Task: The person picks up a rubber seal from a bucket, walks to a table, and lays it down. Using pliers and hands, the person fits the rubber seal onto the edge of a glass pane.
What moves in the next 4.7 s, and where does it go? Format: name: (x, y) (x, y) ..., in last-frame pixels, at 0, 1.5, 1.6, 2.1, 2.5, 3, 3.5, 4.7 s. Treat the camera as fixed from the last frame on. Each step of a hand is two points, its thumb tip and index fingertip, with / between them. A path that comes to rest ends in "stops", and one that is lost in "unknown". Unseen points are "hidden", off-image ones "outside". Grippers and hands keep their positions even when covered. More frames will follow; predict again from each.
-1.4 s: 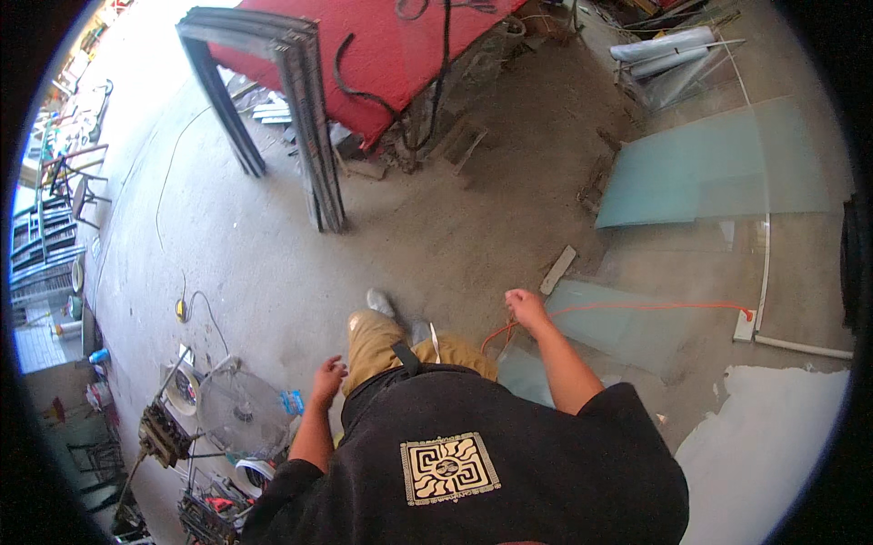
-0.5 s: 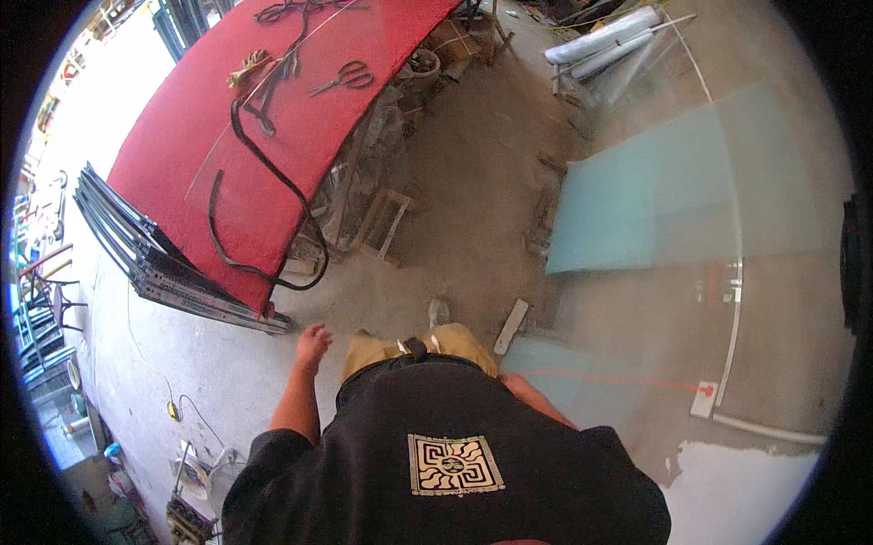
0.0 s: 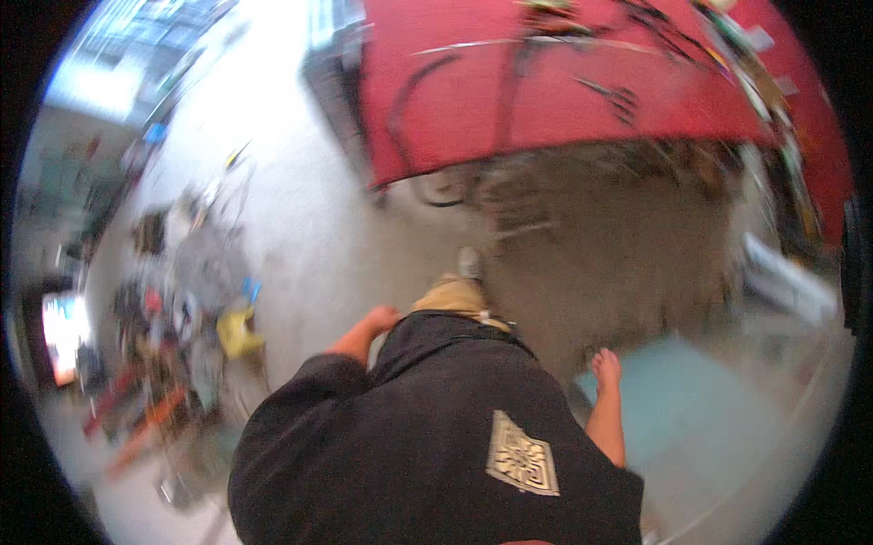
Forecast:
left hand: (404, 317)/(398, 319) (519, 346)/(516, 343) (519, 337)/(515, 335) (506, 311)/(503, 309) (504, 298)/(499, 295) (507, 301)/(504, 299) (521, 301)/(518, 299) (521, 306)/(515, 303)
right hand: (602, 350)/(596, 351) (615, 197)/(612, 202) (609, 194)/(606, 199) (617, 214)/(620, 222) (631, 220)/(636, 228) (620, 208)/(620, 215) (640, 229)/(643, 236) (638, 227)/(640, 237)

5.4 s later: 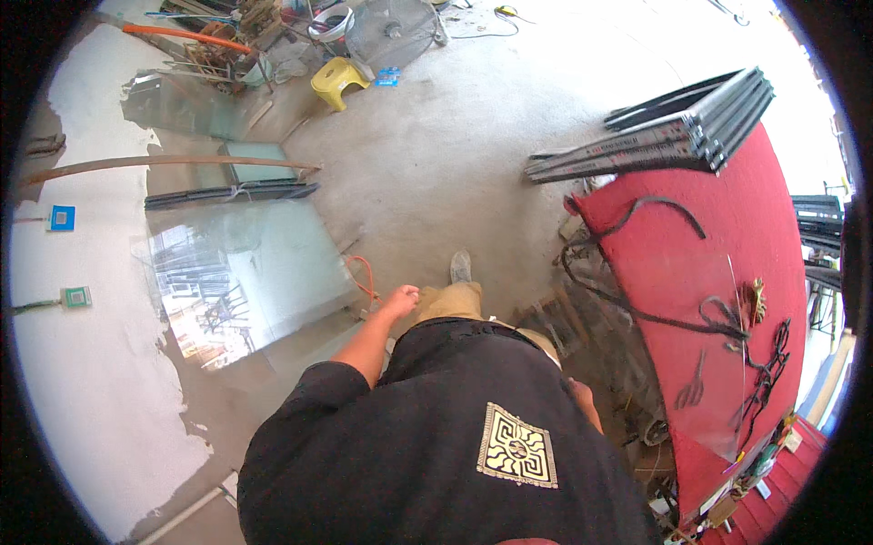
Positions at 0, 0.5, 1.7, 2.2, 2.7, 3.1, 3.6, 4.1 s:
left hand: (420, 293)/(420, 290) (372, 259)/(374, 257) (307, 124)/(309, 122) (326, 89)/(329, 93) (333, 99)/(337, 102) (325, 104)/(329, 107) (319, 83)/(323, 86) (371, 100)/(375, 103)
right hand: (571, 378)/(566, 392) (538, 289)/(542, 292) (468, 110)/(470, 119) unknown

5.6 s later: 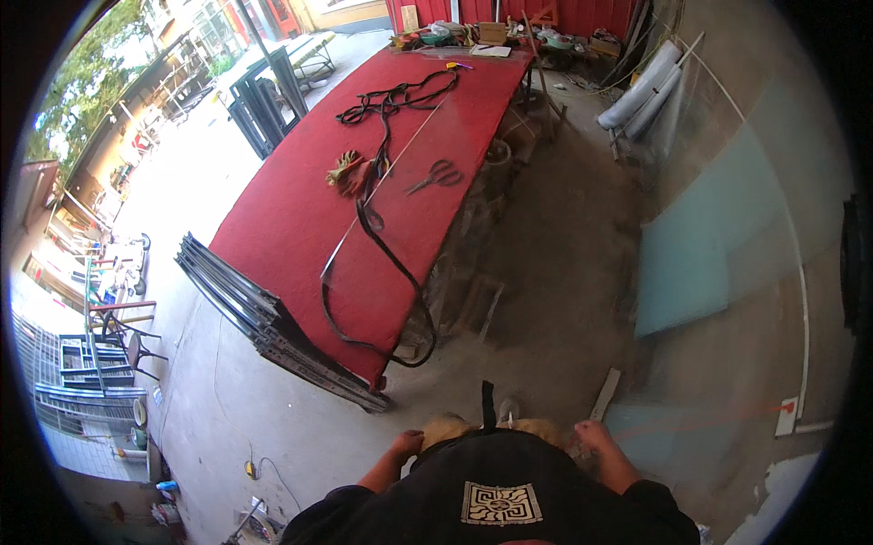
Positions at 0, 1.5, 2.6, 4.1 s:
thick black rubber seal strip: (406, 277) (406, 277) (406, 277) (474, 283)
left hand: (423, 437)/(426, 434) (433, 342)/(432, 340) (477, 360)/(474, 361) (486, 292)/(480, 296)

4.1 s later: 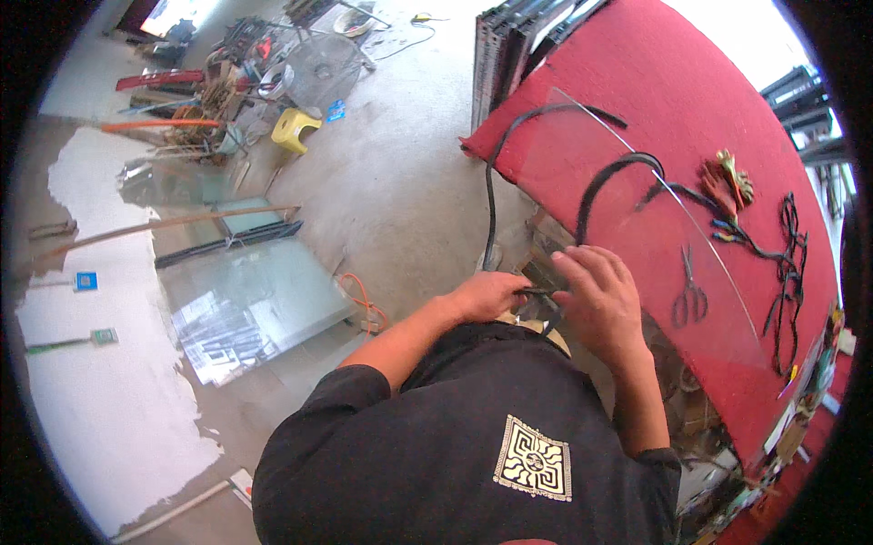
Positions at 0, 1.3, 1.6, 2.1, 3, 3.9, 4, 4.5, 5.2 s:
thick black rubber seal strip: (537, 292) (579, 57) (538, 33) (466, 64) (559, 175) (566, 172) (560, 167) (526, 189) (519, 156)
left hand: (524, 301)/(526, 292) (415, 140)/(407, 132) (399, 180)/(393, 182) (422, 239)/(418, 244) (454, 274)/(456, 266) (460, 290)/(461, 281) (458, 287)/(456, 278) (467, 305)/(464, 298) (482, 295)/(475, 293)

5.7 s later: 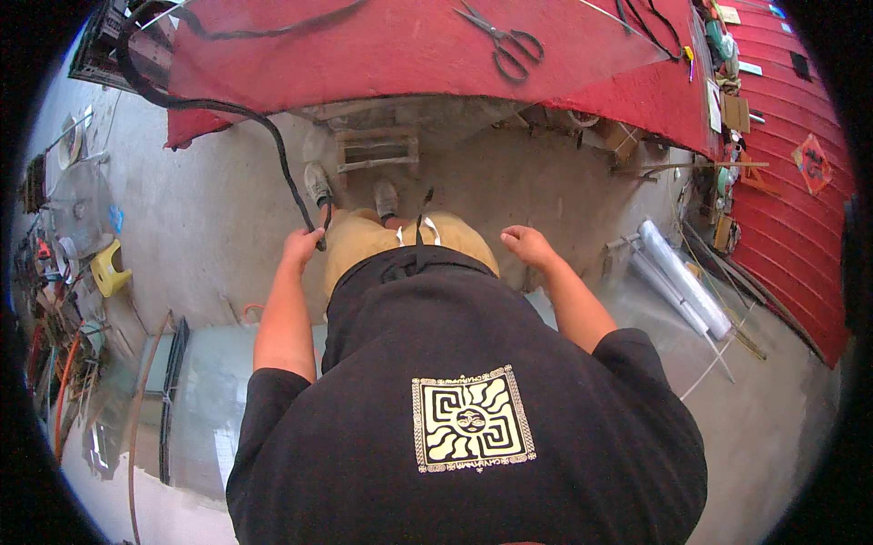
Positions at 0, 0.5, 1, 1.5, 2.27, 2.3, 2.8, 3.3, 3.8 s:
thick black rubber seal strip: (191, 104) (186, 105) (182, 106) (176, 109) (198, 88) (196, 89) (177, 101) (182, 73) (188, 72)
left hand: (320, 231)/(315, 240) (326, 210)/(326, 215) (334, 207)/(337, 204) (307, 209)/(309, 204) (268, 182)/(271, 175) (267, 177)/(271, 169) (235, 123)/(240, 118) (235, 98)/(226, 99) (307, 274)/(299, 267)
right hand: (503, 238)/(506, 235) (501, 239)/(502, 234) (496, 231)/(497, 229) (496, 236)/(497, 233) (492, 234)/(492, 232) (492, 234)/(493, 232) (488, 234)/(489, 236) (485, 228)/(484, 229) (482, 224)/(483, 228)

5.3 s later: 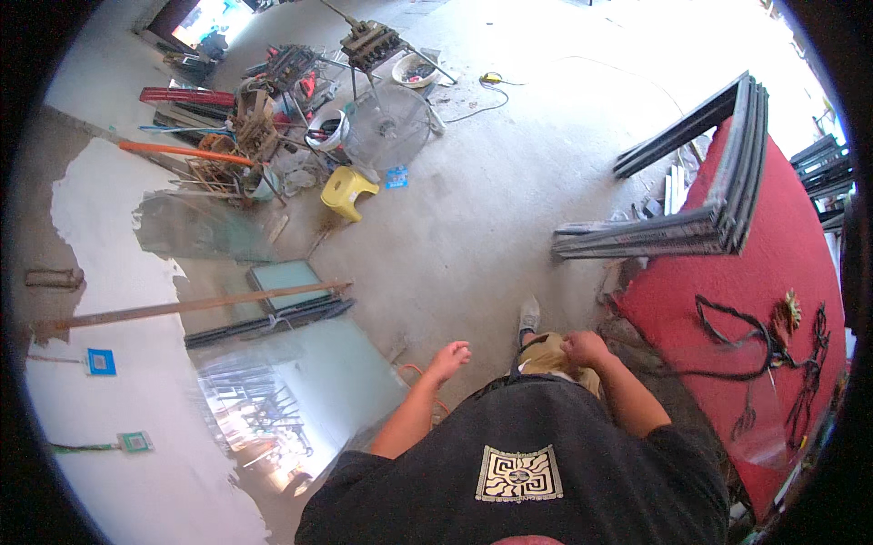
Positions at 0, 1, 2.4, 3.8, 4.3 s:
left hand: (464, 350)/(469, 347) (424, 103)/(426, 105) (685, 33)/(685, 36) (782, 140)/(779, 141) (824, 207)/(821, 208)
right hand: (564, 347)/(568, 343) (600, 196)/(601, 206) (704, 87)/(703, 94) (807, 219)/(804, 221) (813, 238)/(810, 240)

